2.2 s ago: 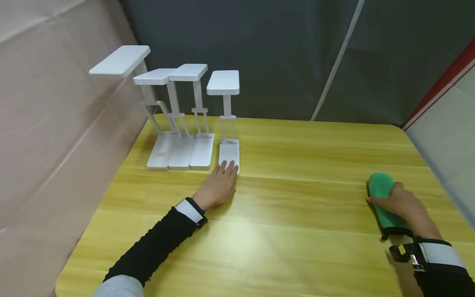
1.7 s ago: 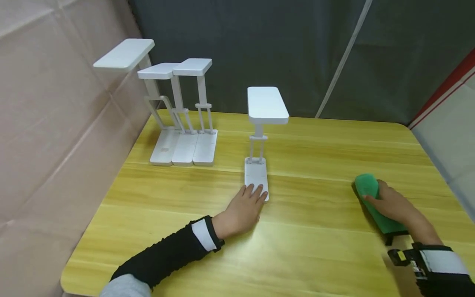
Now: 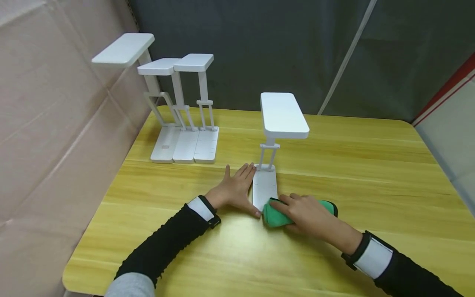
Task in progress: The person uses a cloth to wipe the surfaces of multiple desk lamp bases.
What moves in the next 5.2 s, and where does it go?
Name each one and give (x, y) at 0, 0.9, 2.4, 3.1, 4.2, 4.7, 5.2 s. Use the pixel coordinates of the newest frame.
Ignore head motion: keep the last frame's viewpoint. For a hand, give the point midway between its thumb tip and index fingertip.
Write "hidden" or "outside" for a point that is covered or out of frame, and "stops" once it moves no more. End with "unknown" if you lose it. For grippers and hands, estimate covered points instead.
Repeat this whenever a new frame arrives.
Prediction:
green cleaning cloth: (298, 212) (285, 187) (304, 200) (312, 175) (316, 186) (303, 180) (312, 214)
right hand: (279, 217) (269, 179) (287, 186) (298, 173) (297, 186) (289, 174) (294, 207)

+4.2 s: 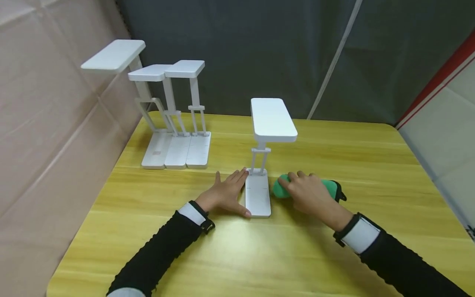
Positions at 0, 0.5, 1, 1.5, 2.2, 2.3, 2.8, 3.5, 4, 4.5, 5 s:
green cleaning cloth: (307, 188) (294, 182) (303, 215) (270, 231) (300, 230) (295, 235) (279, 226) (289, 187) (285, 205) (295, 197) (291, 198)
right hand: (288, 188) (281, 177) (285, 209) (256, 232) (282, 229) (276, 233) (265, 227) (272, 188) (269, 204) (278, 198) (278, 190)

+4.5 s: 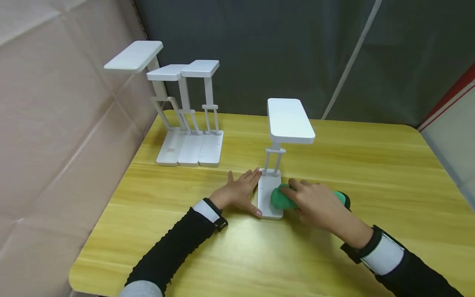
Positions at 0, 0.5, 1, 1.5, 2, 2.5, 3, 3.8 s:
green cleaning cloth: (309, 199) (304, 200) (311, 222) (303, 183) (301, 196) (302, 221) (293, 185) (298, 215)
right hand: (291, 200) (290, 191) (295, 219) (290, 182) (287, 191) (287, 223) (280, 183) (281, 217)

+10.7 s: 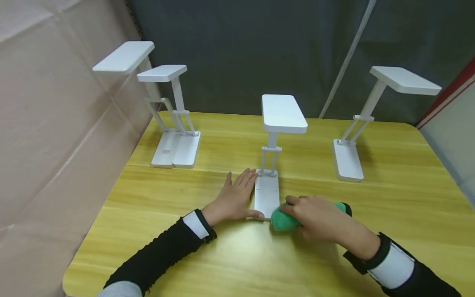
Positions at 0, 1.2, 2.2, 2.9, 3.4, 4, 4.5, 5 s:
green cleaning cloth: (309, 214) (295, 213) (310, 189) (321, 193) (309, 191) (316, 223) (281, 242) (298, 243)
right hand: (291, 217) (276, 215) (292, 187) (303, 193) (292, 186) (297, 223) (268, 233) (286, 231)

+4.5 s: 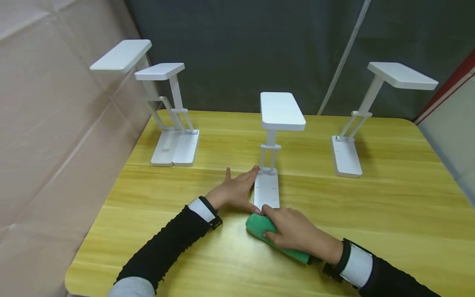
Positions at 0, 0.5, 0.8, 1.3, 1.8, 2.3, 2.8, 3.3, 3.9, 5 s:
green cleaning cloth: (279, 238) (296, 239) (310, 239) (287, 237) (324, 222) (295, 186) (302, 212) (287, 181) (289, 203) (311, 215)
right hand: (266, 229) (284, 227) (291, 230) (274, 226) (305, 210) (279, 182) (285, 214) (271, 182) (272, 206) (295, 214)

